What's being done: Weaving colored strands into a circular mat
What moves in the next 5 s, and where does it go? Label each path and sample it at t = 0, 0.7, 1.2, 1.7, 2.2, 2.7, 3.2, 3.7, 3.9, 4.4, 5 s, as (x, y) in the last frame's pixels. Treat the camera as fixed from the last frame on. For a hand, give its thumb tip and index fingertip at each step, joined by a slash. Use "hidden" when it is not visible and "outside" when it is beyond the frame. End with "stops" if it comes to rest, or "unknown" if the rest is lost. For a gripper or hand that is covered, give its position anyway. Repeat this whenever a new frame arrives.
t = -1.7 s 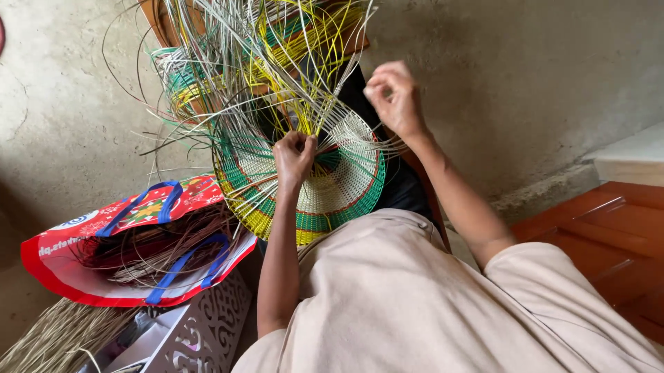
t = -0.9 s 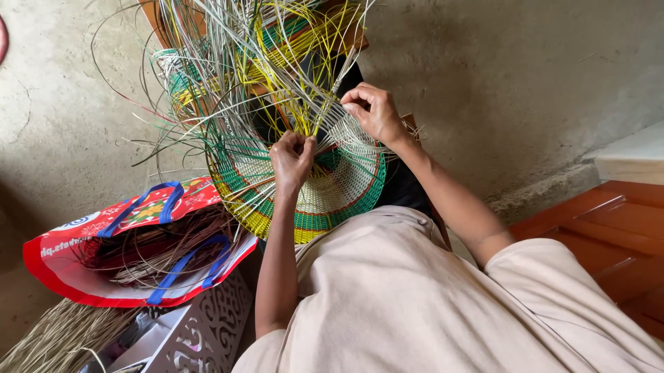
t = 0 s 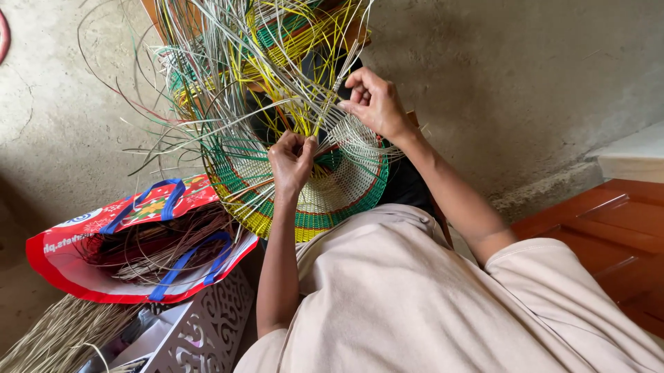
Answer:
right hand: (339, 103)/(345, 86) (343, 100)/(343, 101) (344, 104)/(345, 106) (342, 107)/(342, 102) (346, 106)/(342, 100) (352, 99)/(351, 104) (352, 95)/(350, 87) (482, 4)/(456, 3) (453, 96)/(415, 95) (437, 148)/(419, 144) (349, 106)/(347, 111)

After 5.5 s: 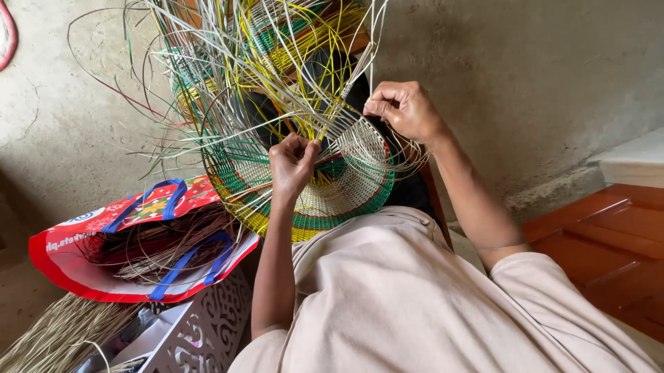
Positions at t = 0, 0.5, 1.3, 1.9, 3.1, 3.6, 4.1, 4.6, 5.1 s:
right hand: (362, 103)/(372, 115) (360, 104)/(368, 121) (368, 114)/(360, 100) (358, 115)/(358, 108) (354, 119)/(355, 104) (358, 120)/(351, 114) (360, 105)/(361, 112) (407, 45)/(408, 49) outside

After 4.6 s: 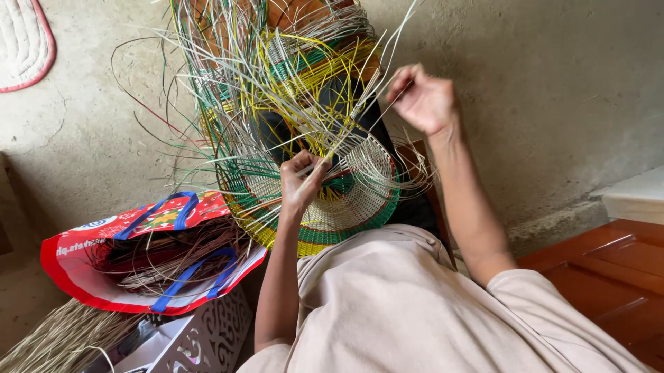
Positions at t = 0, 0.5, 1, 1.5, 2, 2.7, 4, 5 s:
circular woven mat with loose colored strands: (312, 182) (318, 182) (321, 176) (342, 148) (338, 142) (329, 154) (339, 145) (334, 151)
left hand: (329, 161)/(325, 170) (329, 153)/(328, 158) (350, 100)/(342, 99) (354, 107)/(355, 99) (358, 114)/(359, 110) (354, 113)/(357, 80) (355, 109)/(364, 72) (378, 117)/(381, 99)
right hand: (414, 71)/(415, 74) (443, 11)/(438, 9) (425, 7)/(421, 18) (426, 18)/(434, 22) (325, 161)/(315, 170) (380, 118)/(369, 112) (371, 117)/(357, 122) (413, 29)/(414, 32)

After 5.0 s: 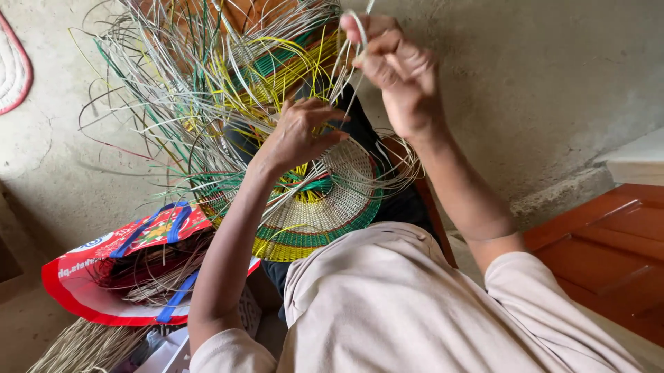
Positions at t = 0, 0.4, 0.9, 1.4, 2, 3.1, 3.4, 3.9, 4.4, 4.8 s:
left hand: (346, 140)/(349, 121) (336, 130)/(335, 127) (321, 163)/(320, 165) (311, 161)/(314, 166) (293, 132)/(298, 131) (326, 144)/(324, 148) (322, 157)/(319, 155) (321, 150)/(318, 151) (320, 152)/(318, 159) (318, 161)/(316, 164)
right hand: (360, 63)/(360, 68) (352, 135)/(335, 125) (357, 126)/(345, 115) (339, 131)/(329, 133) (332, 147)/(332, 151) (345, 138)/(340, 140) (348, 126)/(340, 122) stops

